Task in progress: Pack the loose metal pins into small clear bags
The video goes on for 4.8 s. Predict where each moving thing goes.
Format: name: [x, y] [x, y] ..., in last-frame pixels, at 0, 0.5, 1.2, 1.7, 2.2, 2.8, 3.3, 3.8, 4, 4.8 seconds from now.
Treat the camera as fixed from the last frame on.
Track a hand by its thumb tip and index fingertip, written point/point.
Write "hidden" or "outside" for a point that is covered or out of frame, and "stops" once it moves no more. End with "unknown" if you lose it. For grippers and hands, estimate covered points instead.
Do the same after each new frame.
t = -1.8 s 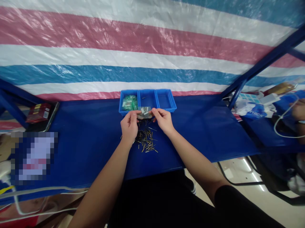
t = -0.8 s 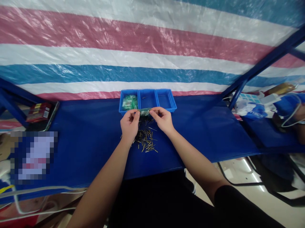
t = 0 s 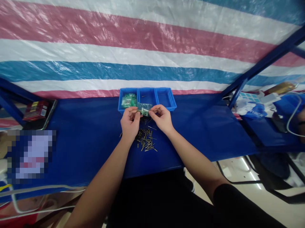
small clear greenish plastic bag: [144, 110] [145, 110] [146, 112] [146, 116] [145, 114] [144, 107] [143, 111] [141, 113] [141, 114] [145, 113]
left hand: [139, 112]/[137, 109] [139, 112]/[138, 111] [140, 113]/[135, 108] [142, 113]/[142, 110] [141, 114]/[141, 112] [141, 114]/[139, 118] [137, 117]/[136, 111] [136, 116]/[134, 108] [135, 115]/[137, 110] [140, 115]/[141, 113]

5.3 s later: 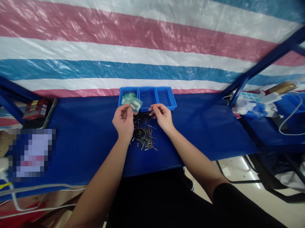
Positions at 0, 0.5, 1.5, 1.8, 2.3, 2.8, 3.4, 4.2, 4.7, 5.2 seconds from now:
small clear greenish plastic bag: [133, 103] [127, 100] stops
left hand: [131, 108]/[129, 104] [131, 109]/[130, 102] [135, 104]/[130, 93] [133, 106]/[128, 94] [133, 106]/[130, 96] [135, 110]/[139, 108] [138, 111]/[142, 109] [146, 115]/[149, 112] [151, 118]/[149, 112] [151, 118]/[151, 118]
right hand: [153, 106]/[151, 107] [152, 106]/[150, 108] [146, 116]/[144, 115] [146, 120]/[144, 119] [147, 124]/[142, 120] [150, 124]/[142, 123] [150, 122]/[143, 121] [148, 114]/[149, 108] [149, 112]/[152, 106] [151, 111]/[154, 106]

